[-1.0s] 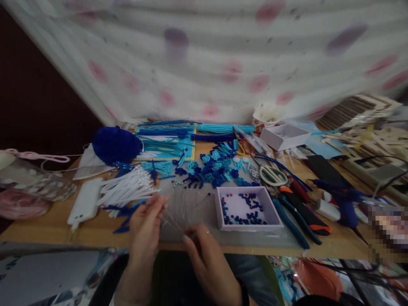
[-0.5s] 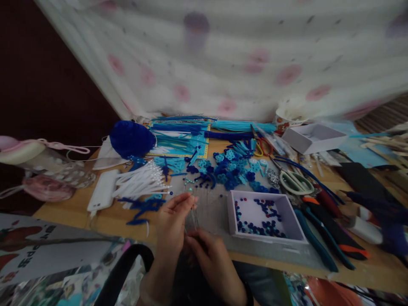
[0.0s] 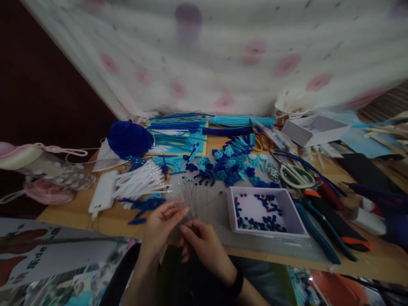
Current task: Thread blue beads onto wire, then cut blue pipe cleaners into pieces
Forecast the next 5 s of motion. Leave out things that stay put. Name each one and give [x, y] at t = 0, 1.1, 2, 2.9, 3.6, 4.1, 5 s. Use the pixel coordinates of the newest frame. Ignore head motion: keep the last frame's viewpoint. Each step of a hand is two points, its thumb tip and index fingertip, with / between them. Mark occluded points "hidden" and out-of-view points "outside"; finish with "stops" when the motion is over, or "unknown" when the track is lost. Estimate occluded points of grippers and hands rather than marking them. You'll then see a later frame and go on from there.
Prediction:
bunch of thin metal wires: [187, 216] [161, 199] [168, 199] [175, 197] [183, 189] [183, 193] [173, 185]
left hand: [188, 209]/[183, 201] [163, 201]/[158, 194] [171, 200]/[167, 192] [178, 197]/[174, 189] [181, 187]/[178, 185] [179, 182]/[181, 185] [176, 189]/[176, 185]
right hand: [180, 223]/[181, 236] [184, 218]/[183, 221] [190, 208]/[190, 211] [192, 204]/[193, 206] [193, 198]/[192, 202] [190, 203]/[189, 206] [198, 241]/[194, 247]

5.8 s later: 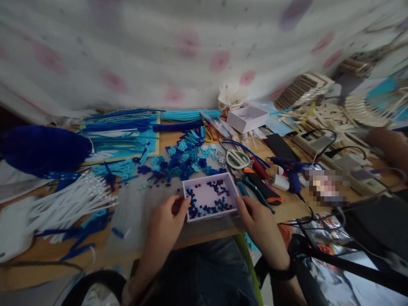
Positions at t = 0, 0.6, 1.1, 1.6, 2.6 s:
lilac box of blue beads: [211, 197] [209, 194] [201, 187] [202, 187] [183, 166]
left hand: [187, 198]/[186, 200] [185, 197]/[184, 205] [173, 195]/[175, 206] [171, 194]/[173, 207] [149, 172]/[153, 182]
right hand: [237, 195]/[234, 207] [216, 214]/[216, 217] [215, 209]/[216, 214] [218, 213]/[219, 216] [242, 192]/[241, 209]

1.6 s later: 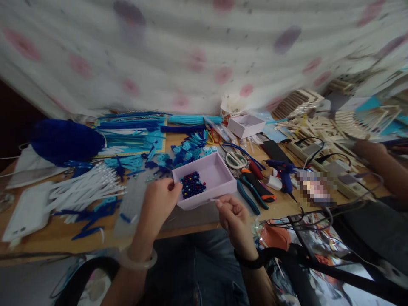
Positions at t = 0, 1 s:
lilac box of blue beads: [204, 180] [188, 160]
left hand: [177, 184]/[177, 195] [159, 163]/[161, 173]
right hand: [218, 200]/[218, 205] [238, 184]/[238, 200]

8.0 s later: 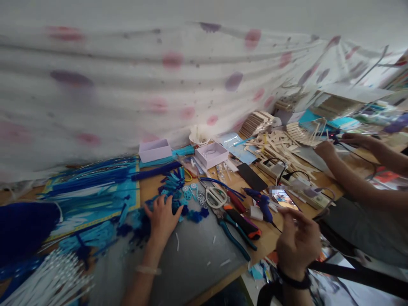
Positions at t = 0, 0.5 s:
left hand: [180, 205]/[172, 198] [189, 202]/[191, 195]
right hand: [280, 214]/[279, 209] [249, 223]/[246, 218]

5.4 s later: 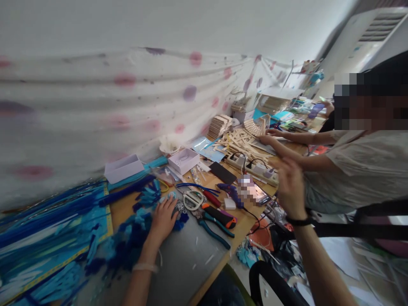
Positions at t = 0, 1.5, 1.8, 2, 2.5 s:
bundle of dark blue pipe cleaners: [122, 193] [122, 193] [121, 187] [99, 187] [109, 189]
left hand: [175, 211]/[177, 199] [123, 195]/[119, 190] [117, 196]/[113, 191] [93, 200]/[91, 201] [108, 206]/[119, 214]

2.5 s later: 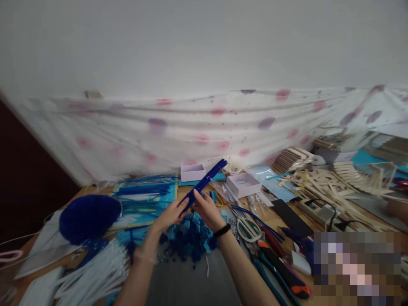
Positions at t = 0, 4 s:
bundle of dark blue pipe cleaners: [200, 186] [204, 233]
right hand: [194, 191]/[191, 192] [193, 245]/[200, 255]

